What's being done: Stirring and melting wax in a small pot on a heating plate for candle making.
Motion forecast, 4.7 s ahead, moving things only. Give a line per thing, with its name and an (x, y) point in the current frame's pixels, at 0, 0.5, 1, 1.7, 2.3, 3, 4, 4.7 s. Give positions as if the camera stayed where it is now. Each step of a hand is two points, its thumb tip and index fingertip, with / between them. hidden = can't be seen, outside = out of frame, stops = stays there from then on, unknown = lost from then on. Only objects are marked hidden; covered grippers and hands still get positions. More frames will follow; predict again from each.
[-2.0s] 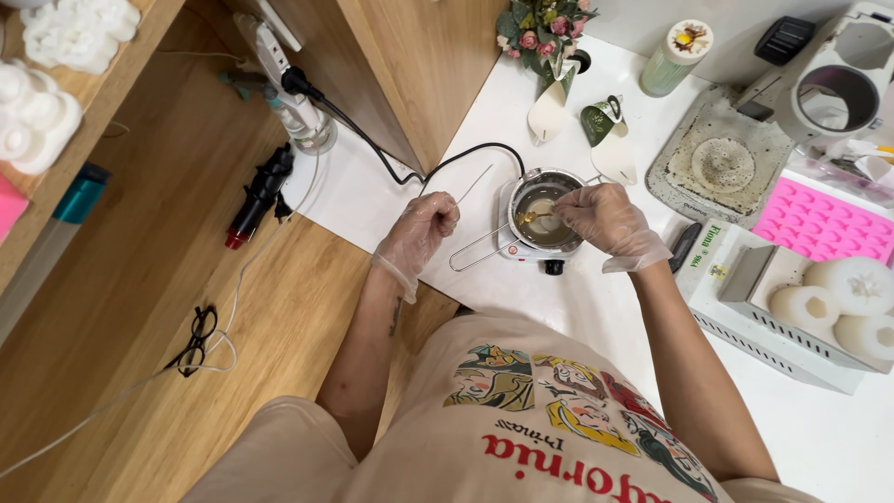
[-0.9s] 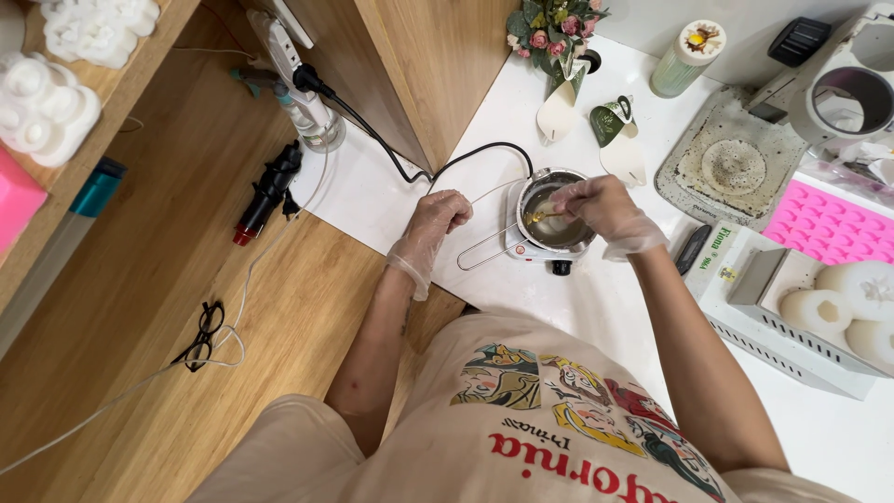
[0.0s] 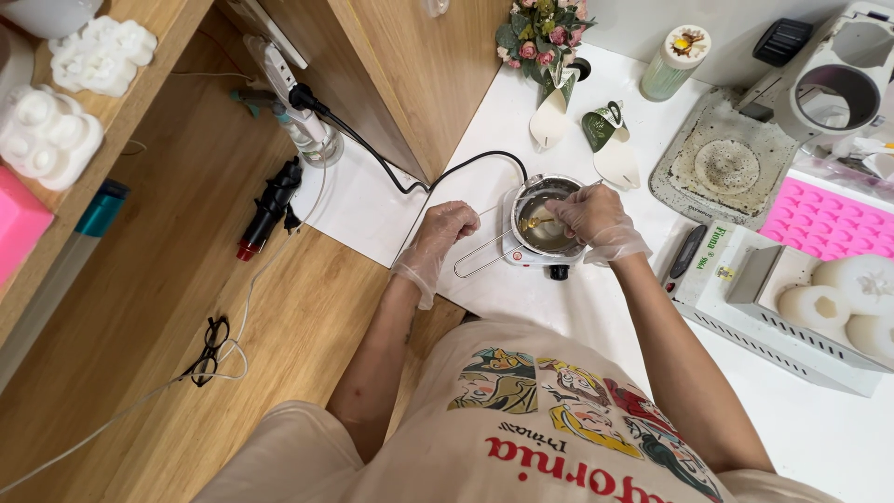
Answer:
small gold spoon: (542, 219) (574, 214) (628, 206) stops
thin white candle wick: (492, 208) (546, 197) (583, 201) (589, 195) (577, 201) (582, 203) (643, 202) (612, 205)
left hand: (474, 217)/(472, 228) (515, 207)/(513, 209) (558, 211)/(565, 202) (586, 208)/(593, 202) (571, 205)/(574, 203) (575, 205)/(575, 206) (559, 213)/(556, 214) (599, 210)/(601, 195)
right hand: (550, 209)/(562, 222) (542, 210)/(541, 195) (606, 200)/(598, 203) (606, 200)/(593, 207) (586, 207)/(579, 212) (581, 209)/(587, 220) (638, 211)/(634, 218) (627, 208)/(621, 221)

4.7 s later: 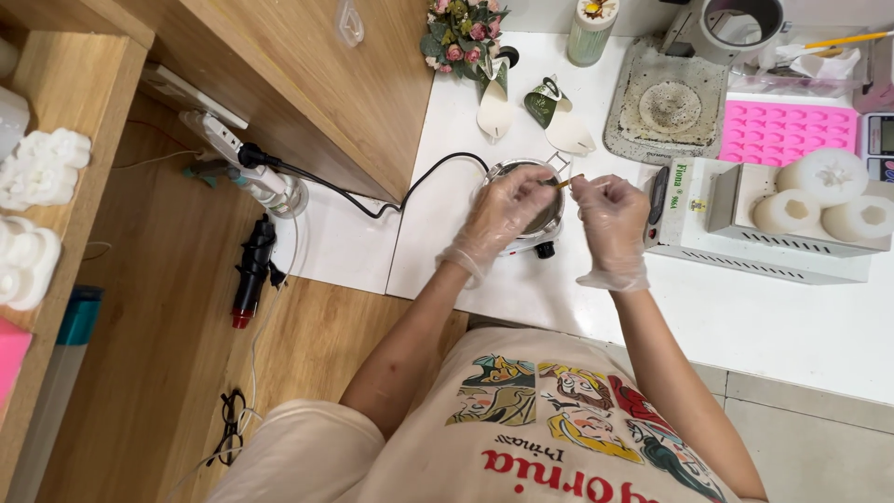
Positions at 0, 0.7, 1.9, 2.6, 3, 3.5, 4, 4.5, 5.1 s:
thin white candle wick: (563, 183) (538, 170) (568, 179) (547, 187) (533, 191) (509, 184) (528, 201) (582, 201) (594, 211)
left hand: (552, 191)/(551, 176) (535, 180)/(540, 176) (508, 213)/(517, 206) (550, 196)/(555, 195) (513, 176)/(518, 175) (521, 187)/(520, 195) (514, 185)/(511, 202) (560, 172)/(560, 193) (581, 188)/(572, 206)
right hand: (577, 182)/(576, 196) (549, 188)/(560, 199) (574, 188)/(572, 196) (559, 195)/(557, 202) (562, 199)/(557, 210) (523, 204)/(530, 196) (541, 216)/(545, 211) (584, 226)/(592, 198) (610, 223)/(612, 216)

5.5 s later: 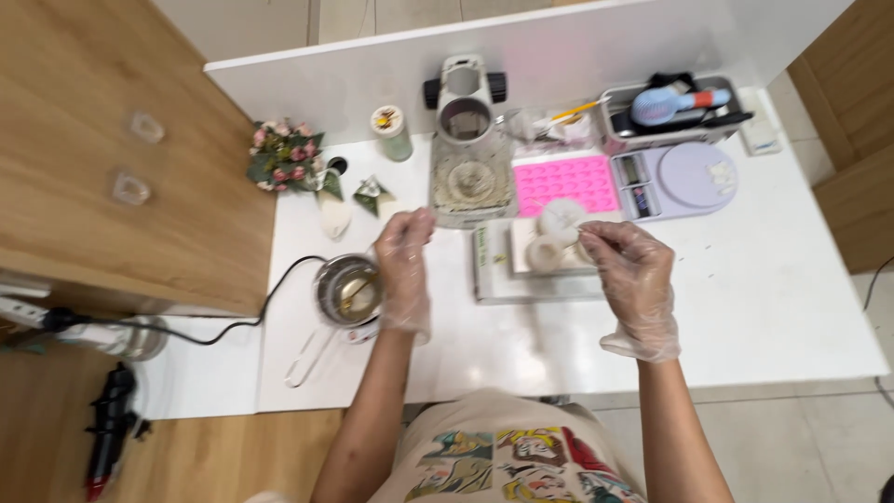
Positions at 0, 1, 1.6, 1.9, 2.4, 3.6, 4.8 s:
small gold spoon: (360, 286) (360, 286) (360, 286) (360, 286) (449, 259) (439, 268) (455, 264)
left hand: (425, 215)/(432, 221) (285, 339)/(297, 340) (337, 239)/(341, 234) (392, 268)/(382, 268) (423, 273)/(428, 272) (431, 318)/(410, 296) (441, 316)/(430, 317)
right hand: (586, 238)/(585, 230) (575, 196)/(567, 176) (719, 252)/(718, 238) (554, 266)/(556, 243) (487, 235)/(496, 225) (476, 257)/(472, 250) (503, 239)/(495, 239)

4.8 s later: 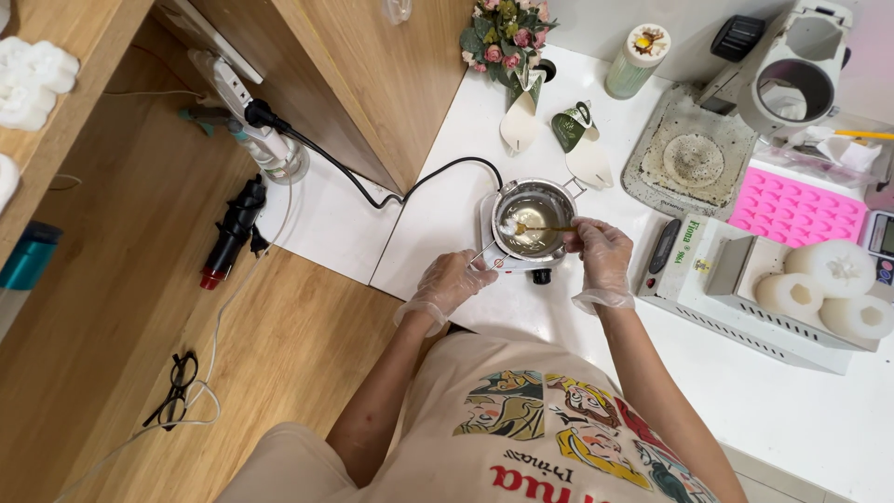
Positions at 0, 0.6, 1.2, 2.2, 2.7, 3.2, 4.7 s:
small gold spoon: (545, 229) (549, 218) (547, 229) (561, 218) (554, 219) (556, 221) (583, 212)
left hand: (494, 276)/(480, 273) (494, 276)/(479, 268) (492, 274)/(477, 249) (488, 274)/(474, 251) (485, 273)/(470, 249) (490, 266)/(464, 227) (543, 268)/(552, 277)
right hand: (582, 225)/(573, 222) (577, 219)/(569, 213) (556, 230)/(553, 225) (572, 216)/(568, 209) (562, 217)/(557, 210) (571, 214)/(563, 206) (611, 212)/(597, 209)

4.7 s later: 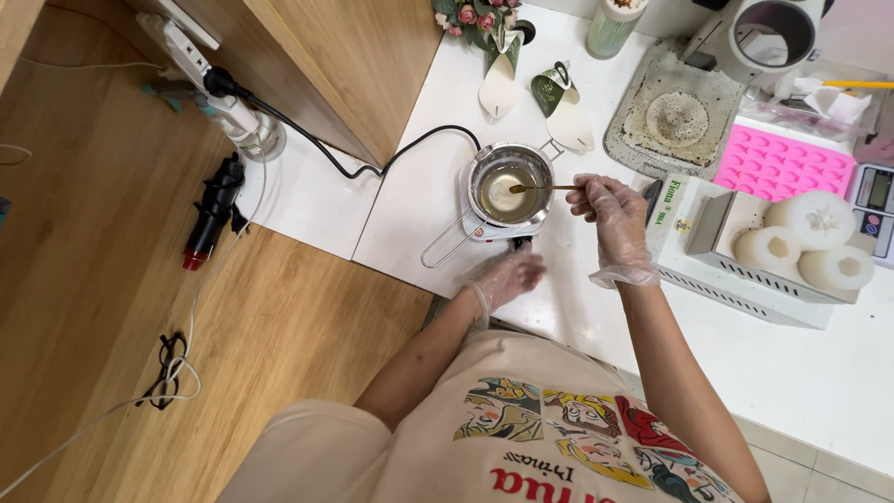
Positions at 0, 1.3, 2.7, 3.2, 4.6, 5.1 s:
left hand: (528, 245)/(538, 255) (449, 248)/(432, 220) (535, 255)/(536, 265) (524, 250)/(537, 263) (450, 262)/(425, 225) (458, 261)/(433, 220)
right hand: (591, 185)/(577, 183) (549, 204)/(544, 196) (583, 191)/(576, 184) (584, 195)/(578, 189) (560, 199)/(557, 191) (570, 204)/(565, 192)

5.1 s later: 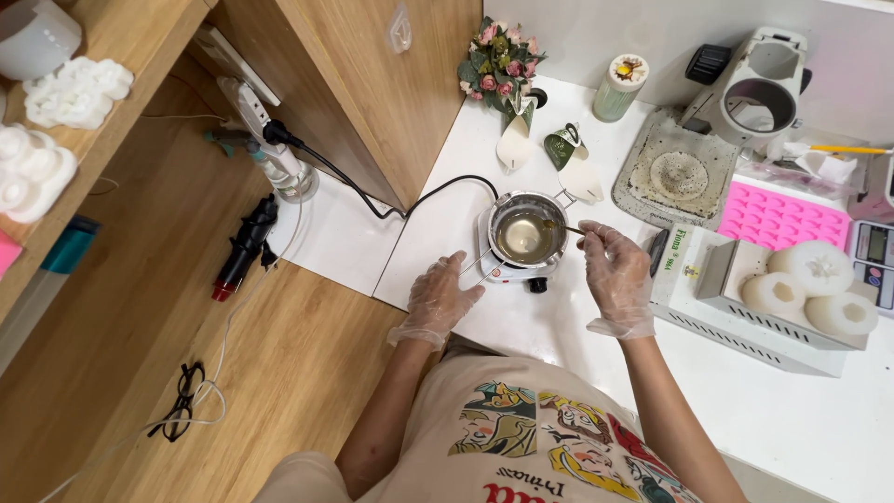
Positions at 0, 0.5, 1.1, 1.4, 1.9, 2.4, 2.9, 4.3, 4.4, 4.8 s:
small gold spoon: (567, 228) (560, 219) (537, 226) (533, 226) (538, 222) (548, 226) (550, 228) (551, 219) stops
right hand: (589, 236)/(583, 226) (577, 240)/(573, 223) (545, 246)/(539, 227) (542, 235)/(542, 224) (549, 237)/(546, 228) (563, 238)/(559, 230) (561, 241)/(558, 231) (568, 225)/(563, 218) stops

